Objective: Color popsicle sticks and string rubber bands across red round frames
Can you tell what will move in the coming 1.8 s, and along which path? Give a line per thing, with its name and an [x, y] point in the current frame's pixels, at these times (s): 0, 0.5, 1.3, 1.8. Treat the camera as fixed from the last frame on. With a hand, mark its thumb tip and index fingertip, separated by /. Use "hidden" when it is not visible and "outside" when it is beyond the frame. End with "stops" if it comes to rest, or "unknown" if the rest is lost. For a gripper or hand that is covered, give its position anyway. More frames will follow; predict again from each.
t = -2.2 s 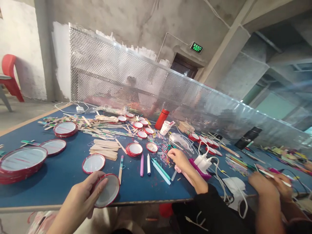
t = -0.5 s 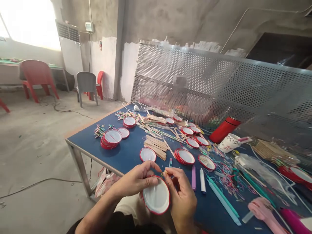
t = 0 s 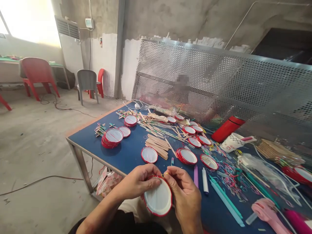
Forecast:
right hand: [165, 172]/[166, 170] [171, 173]/[171, 168] [171, 176]/[168, 170] unknown

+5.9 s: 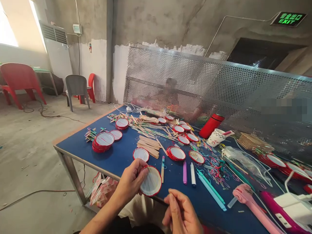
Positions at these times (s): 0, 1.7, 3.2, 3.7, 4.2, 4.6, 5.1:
red-rimmed round frame: [150, 181] [150, 180] [152, 189] [150, 187] [149, 187] [148, 195] [149, 196]
thin pink rubber band: hidden hidden hidden hidden hidden [159, 173] [156, 180]
left hand: [149, 168]/[146, 171] [150, 168]/[147, 171] [156, 182]/[154, 180] [156, 177]/[153, 179] [155, 177]/[153, 180] [154, 183]/[153, 177] [154, 184]/[151, 186]
right hand: [171, 195]/[167, 192] [167, 190]/[162, 188] unknown

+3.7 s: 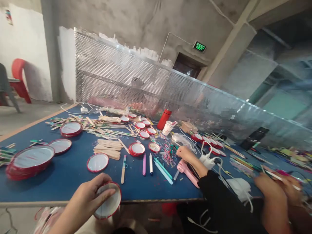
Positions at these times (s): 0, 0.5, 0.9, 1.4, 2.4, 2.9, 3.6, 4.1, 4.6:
red-rimmed round frame: [107, 200] [106, 201] [99, 214] [100, 213] [93, 219] [93, 220] [101, 204] stops
thin pink rubber band: hidden hidden [115, 180] [112, 189] [110, 191] [111, 189] [111, 200] [109, 202] [110, 200]
left hand: [113, 186]/[111, 188] [113, 186]/[111, 189] [110, 194]/[110, 187] [110, 195]/[108, 198] [109, 197]/[110, 194] [108, 198]/[106, 199] [107, 188]/[105, 191] [107, 185]/[103, 188] [106, 185]/[101, 188]

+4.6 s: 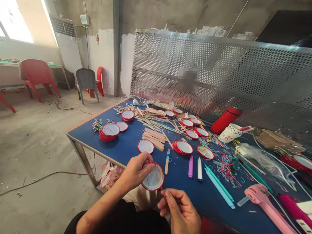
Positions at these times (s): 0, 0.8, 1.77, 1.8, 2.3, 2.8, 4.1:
red-rimmed round frame: [152, 176] [153, 180] [146, 141] stops
red-rimmed round frame: [184, 147] [184, 147] [184, 147] [184, 147] [183, 143] [162, 164] [154, 178]
left hand: [153, 164]/[150, 165] [159, 174]/[154, 167] [158, 176]/[154, 177] [158, 173]/[155, 175] [160, 167]/[158, 166] [159, 159]/[156, 160] [160, 166]/[160, 158]
right hand: [167, 189]/[163, 193] [161, 177]/[156, 177] [228, 156]/[223, 156] [234, 155]/[229, 156] [195, 151]/[189, 149] [163, 174]/[162, 179] [161, 160]/[159, 167]

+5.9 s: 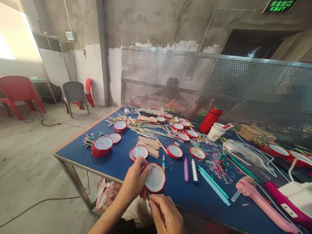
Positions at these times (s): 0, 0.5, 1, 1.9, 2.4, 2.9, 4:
red-rimmed round frame: [154, 177] [154, 176] [152, 174] [153, 183] [151, 194] [149, 195] [150, 201]
thin light rubber band: hidden hidden hidden hidden [159, 167] [154, 169] [156, 178]
left hand: [154, 165]/[147, 168] [152, 169]/[148, 164] [151, 168]/[150, 161] [154, 169]/[153, 173] [154, 177]/[153, 174] [155, 170]/[151, 174] [155, 177]/[154, 182]
right hand: [153, 200]/[146, 200] [154, 196]/[149, 194] unknown

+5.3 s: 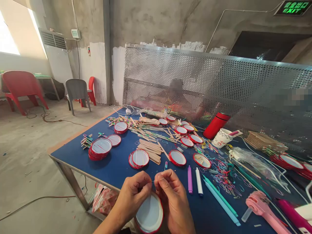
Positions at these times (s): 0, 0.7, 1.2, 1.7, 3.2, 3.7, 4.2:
red-rimmed round frame: [149, 213] [150, 213] [152, 214] [156, 208] [154, 195] [152, 195] [151, 199]
thin light rubber band: [154, 181] [156, 198] [155, 192] [158, 191] [152, 195] hidden hidden
left hand: [152, 183]/[149, 190] [148, 186]/[146, 190] [147, 188]/[153, 193] [154, 191]/[156, 191] [147, 178]/[151, 178] [147, 179]/[151, 180] [150, 188]/[153, 183]
right hand: [159, 176]/[160, 181] [161, 204]/[163, 218] [157, 196]/[160, 205] [161, 192]/[163, 199] unknown

